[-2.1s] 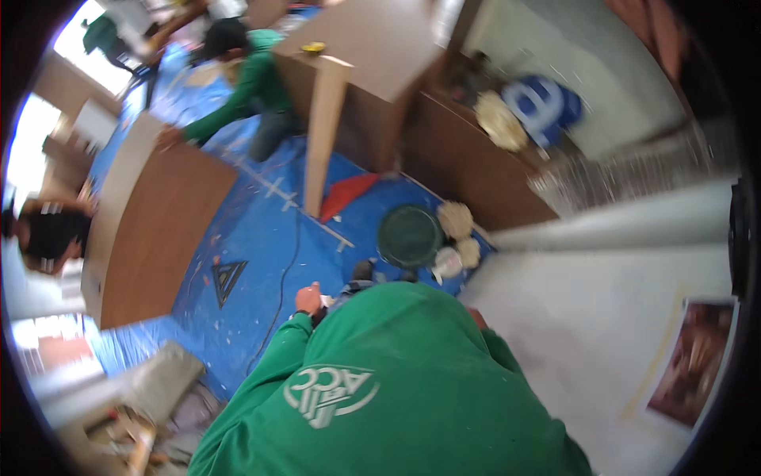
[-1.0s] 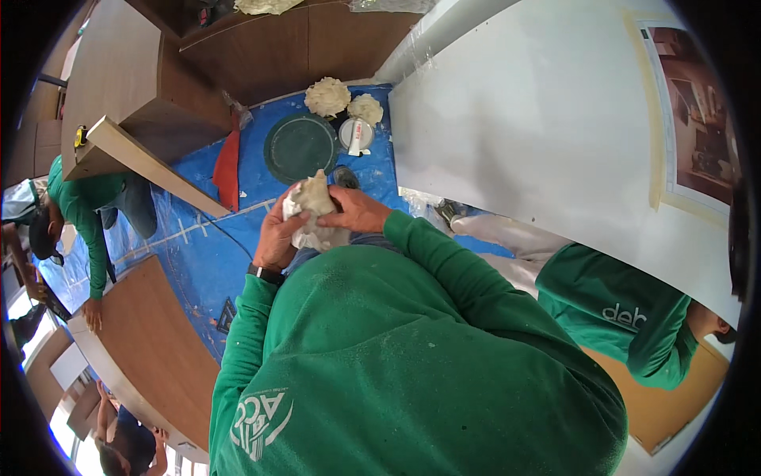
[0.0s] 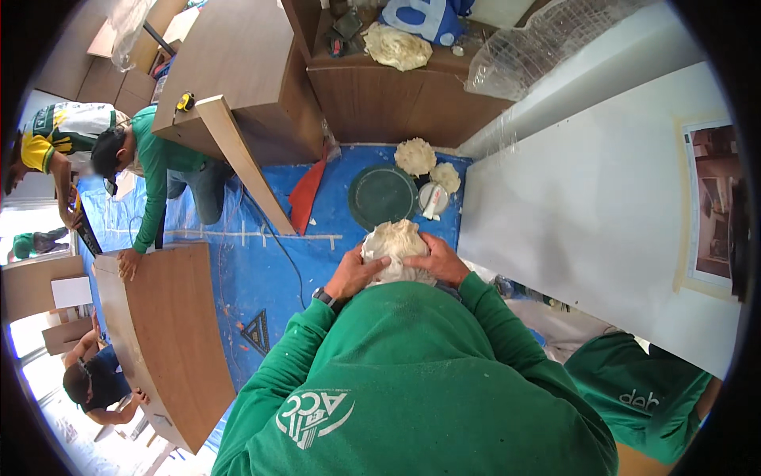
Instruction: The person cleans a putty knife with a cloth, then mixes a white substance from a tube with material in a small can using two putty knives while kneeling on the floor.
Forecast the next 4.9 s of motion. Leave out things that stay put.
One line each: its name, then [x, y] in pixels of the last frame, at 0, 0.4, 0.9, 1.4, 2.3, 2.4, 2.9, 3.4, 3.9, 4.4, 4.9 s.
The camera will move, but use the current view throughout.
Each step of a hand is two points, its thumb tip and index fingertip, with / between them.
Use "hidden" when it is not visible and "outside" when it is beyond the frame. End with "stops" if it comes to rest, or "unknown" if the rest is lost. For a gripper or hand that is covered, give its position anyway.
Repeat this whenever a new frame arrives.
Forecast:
white round cloth rag: [396, 253] [405, 221] [448, 152] [441, 185] [493, 262] [487, 260] [483, 255] [479, 271] [472, 270] [467, 282] [452, 282]
stained cream round cloth rag: [396, 46] [396, 46] [396, 46] [396, 46] [397, 68] [394, 75] [372, 200] [390, 202] [371, 193] [392, 206] [376, 203]
left hand: [386, 260]/[388, 247] [355, 235]/[358, 236] [439, 139]/[427, 136] [434, 158]/[425, 164] [377, 59]/[380, 65] [376, 74]/[375, 68] [355, 186]/[372, 190] [372, 180]/[388, 183] [381, 166]/[413, 180] [366, 173]/[385, 178] [377, 265]/[369, 270]
right hand: [405, 260]/[405, 241] [422, 218]/[414, 200] [498, 126]/[469, 119] [455, 161]/[437, 144] [493, 247]/[490, 239] [488, 245]/[484, 237] [478, 237]/[475, 236] [471, 246]/[471, 258] [467, 245]/[466, 258] [464, 258]/[462, 268] [452, 265]/[453, 260]

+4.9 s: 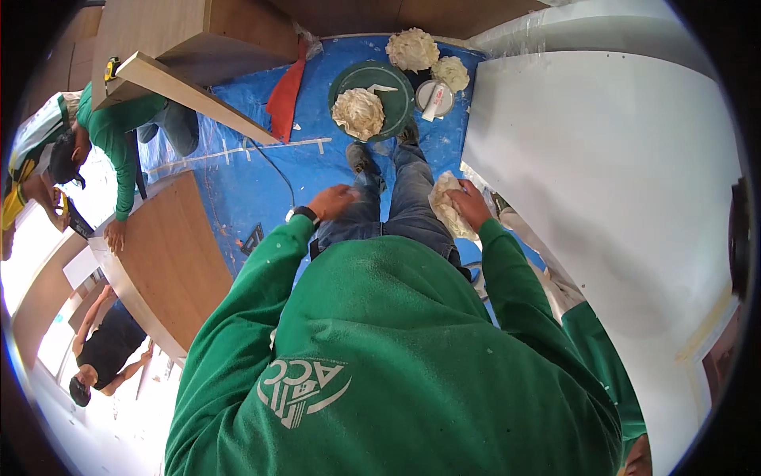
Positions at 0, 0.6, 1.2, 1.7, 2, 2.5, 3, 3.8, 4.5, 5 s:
white round cloth rag: [451, 206] [383, 138] [368, 104] stops
small pale round cloth rag: [449, 75] [449, 75] [449, 75] [456, 69] [434, 37] [402, 36] hidden hidden hidden hidden
large beige ruffled cloth rag: [411, 50] [411, 50] [411, 50] [411, 50] [411, 50] [398, 41] [387, 78] [406, 123] [362, 172] [339, 182]
left hand: [360, 193]/[353, 193] [409, 236]/[398, 236] [447, 189]/[442, 174] [448, 184]/[444, 171] [449, 182]/[445, 171] [447, 181]/[443, 171] [444, 186]/[440, 178] [390, 171]/[387, 180] [348, 181]/[351, 165] [329, 195]/[333, 175]
right hand: [450, 191]/[453, 181] [404, 120]/[400, 114] [458, 89]/[463, 88] [461, 74]/[464, 73] [435, 48]/[439, 44] [405, 56]/[405, 53] [391, 102]/[385, 95] [424, 130]/[423, 109] [383, 165]/[380, 144] [366, 185]/[356, 157]

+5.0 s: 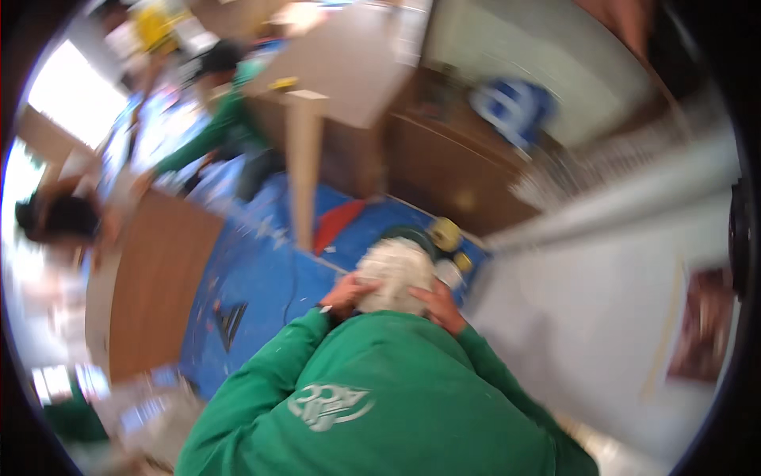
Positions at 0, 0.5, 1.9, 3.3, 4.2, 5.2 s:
large beige ruffled cloth rag: [394, 280] [357, 307] [424, 437] [431, 458] outside hidden
left hand: [380, 285]/[385, 276] [362, 317]/[349, 301] [374, 427]/[375, 409] [368, 400]/[364, 387] [393, 421]/[390, 411] unknown
right hand: [412, 289]/[410, 271] [429, 280]/[423, 269] [426, 431]/[430, 416] [429, 457]/[436, 456] [480, 475]/[489, 468] [463, 450]/[463, 445]

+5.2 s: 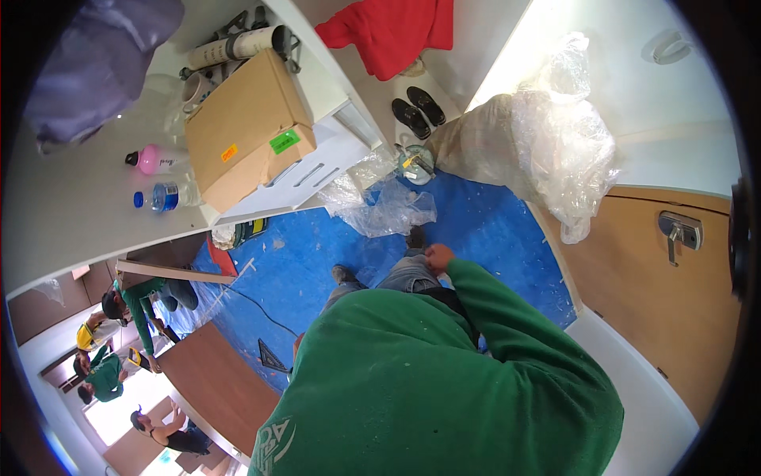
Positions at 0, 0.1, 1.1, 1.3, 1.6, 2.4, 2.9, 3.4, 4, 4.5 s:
right hand: [428, 259]/[425, 254] [437, 273]/[432, 265] [361, 263]/[357, 256] [327, 256]/[324, 251] [303, 250]/[303, 248] [255, 238]/[257, 233] [258, 239]/[261, 234] [235, 203]/[236, 201] [210, 257]/[216, 255] [212, 280]/[221, 277]

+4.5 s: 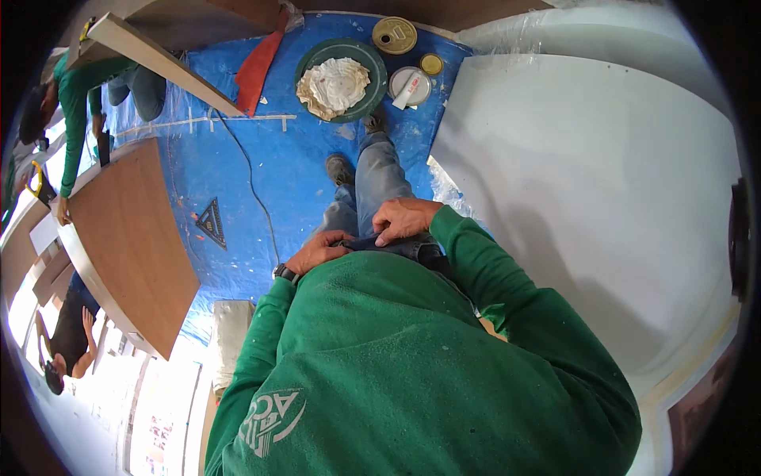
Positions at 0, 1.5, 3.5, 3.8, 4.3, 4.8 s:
left hand: [349, 250]/[355, 247] [349, 181]/[343, 180] outside outside outside outside
right hand: [381, 246]/[381, 236] [352, 193]/[352, 183] [332, 143]/[337, 148] [378, 222]/[384, 219] [368, 204]/[374, 203] [379, 169]/[380, 171]

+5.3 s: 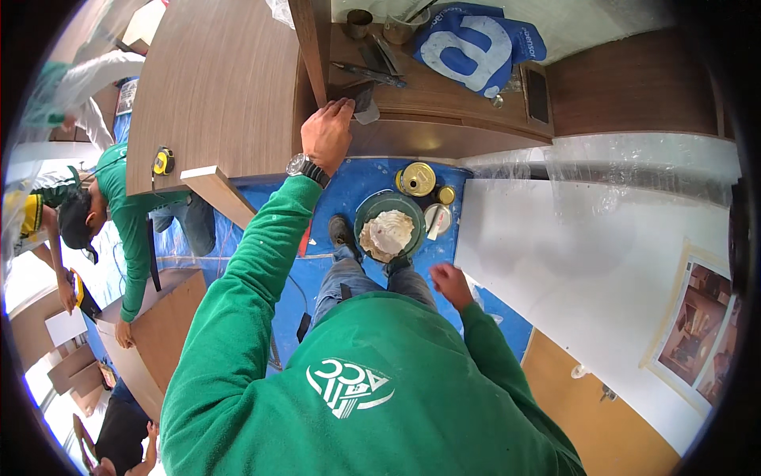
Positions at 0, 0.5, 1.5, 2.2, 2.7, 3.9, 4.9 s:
gray steel putty blade: [363, 106] [350, 111] [391, 287] [345, 377] [288, 437] [329, 404] [376, 391]
dark greenish putty blade: hidden [371, 109] hidden hidden outside outside outside
left hand: [344, 118]/[350, 101] [330, 135]/[334, 120] [380, 273]/[408, 275] [334, 392]/[355, 383] [283, 459]/[285, 456] [317, 431]/[324, 421] [360, 418]/[364, 409]
right hand: [431, 269]/[431, 273] [369, 110]/[370, 114] [436, 344]/[421, 337] [408, 465]/[397, 474] outside outside outside/[378, 474]

